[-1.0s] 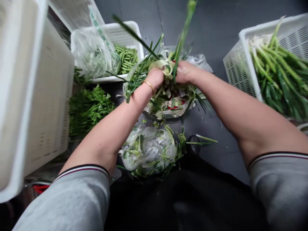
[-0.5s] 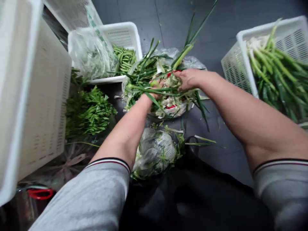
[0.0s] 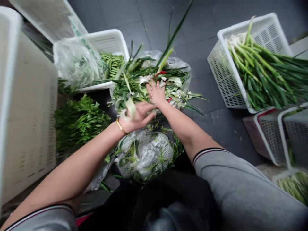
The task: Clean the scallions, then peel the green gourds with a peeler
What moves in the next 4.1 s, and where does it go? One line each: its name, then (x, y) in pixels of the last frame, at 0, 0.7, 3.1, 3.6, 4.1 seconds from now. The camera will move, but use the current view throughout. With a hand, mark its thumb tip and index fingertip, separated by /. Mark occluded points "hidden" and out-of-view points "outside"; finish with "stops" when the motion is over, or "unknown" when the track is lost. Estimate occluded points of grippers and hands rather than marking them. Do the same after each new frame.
large bunch of scallion trimmings: (150, 78) (150, 80) (149, 88) stops
small handful of scallion scraps: hidden hidden (184, 125) (184, 125) (180, 129)
left hand: (153, 112)/(155, 105) (153, 93)/(151, 83) (166, 129)/(159, 124) (167, 134)/(164, 123) (176, 121)/(181, 124)
right hand: (150, 97)/(148, 86) (166, 117)/(167, 117) (206, 124)/(206, 121) (177, 90)/(178, 86) (175, 130)/(174, 127)

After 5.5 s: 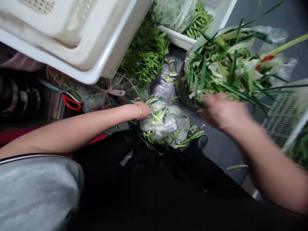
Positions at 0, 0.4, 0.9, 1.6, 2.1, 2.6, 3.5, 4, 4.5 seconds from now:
clear plastic bag of gourds: (166, 124) (160, 128) (173, 127) (168, 124) (170, 124) (168, 126) (167, 128) (173, 128) (166, 132)
left hand: (149, 118)/(148, 119) (137, 139)/(138, 135) (166, 132)/(168, 126) (171, 122)/(170, 125) (175, 127)/(174, 125) (168, 126)/(169, 126) (150, 114)/(150, 115) (181, 141)/(180, 141) (155, 115)/(155, 114)
right hand: (196, 110)/(199, 97) (166, 131)/(166, 129) (195, 139)/(192, 136) (170, 136)/(173, 131) (167, 143)/(165, 139) (168, 132)/(170, 129) (186, 148)/(190, 152) (184, 149)/(183, 148) (178, 140)/(175, 135)

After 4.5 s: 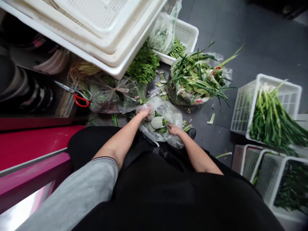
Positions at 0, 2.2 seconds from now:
clear plastic bag of gourds: (161, 123) (159, 144)
green gourd: (159, 123) (183, 138)
left hand: (152, 107)/(152, 107) (166, 134)/(166, 112)
right hand: (172, 127)/(169, 125) (200, 151)/(211, 159)

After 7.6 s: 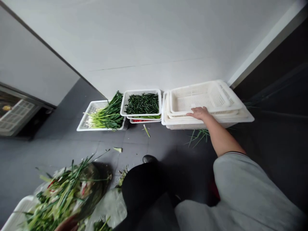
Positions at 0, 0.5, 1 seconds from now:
shallow white perforated basket: (198, 99) (165, 123) (110, 162)

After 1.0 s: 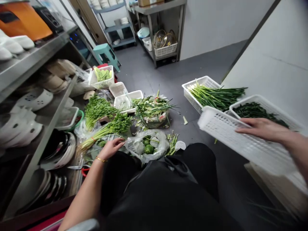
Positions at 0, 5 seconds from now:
shallow white perforated basket: (245, 140) (82, 129)
left hand: (126, 143)/(126, 141) (114, 118)/(121, 115)
right hand: (225, 127)/(228, 125) (118, 106)/(116, 113)

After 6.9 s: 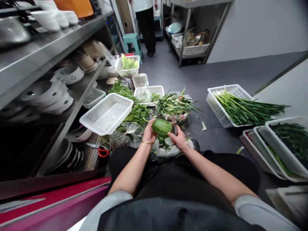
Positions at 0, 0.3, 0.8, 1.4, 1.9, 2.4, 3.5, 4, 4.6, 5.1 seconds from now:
green gourd: (162, 127) (150, 134) (152, 137) (153, 139) (153, 138) (148, 135) (144, 133) stops
metal peeler: (175, 130) (164, 132) (156, 129) (156, 133) (155, 135) (160, 140) (161, 132) (168, 139) (167, 139) (168, 142)
left hand: (152, 122)/(158, 121) (142, 127)/(150, 126) (146, 129)/(151, 124) (150, 128)/(154, 128) (148, 126)/(151, 129) (136, 122)/(140, 125) (133, 120)/(138, 124) (129, 119)/(135, 123) stops
right hand: (165, 134)/(167, 128) (167, 139)/(165, 137) (161, 137)/(160, 139) (162, 142)/(162, 143) (160, 142)/(161, 141) (166, 150)/(167, 149) (164, 140)/(166, 140) (171, 146)/(173, 146) stops

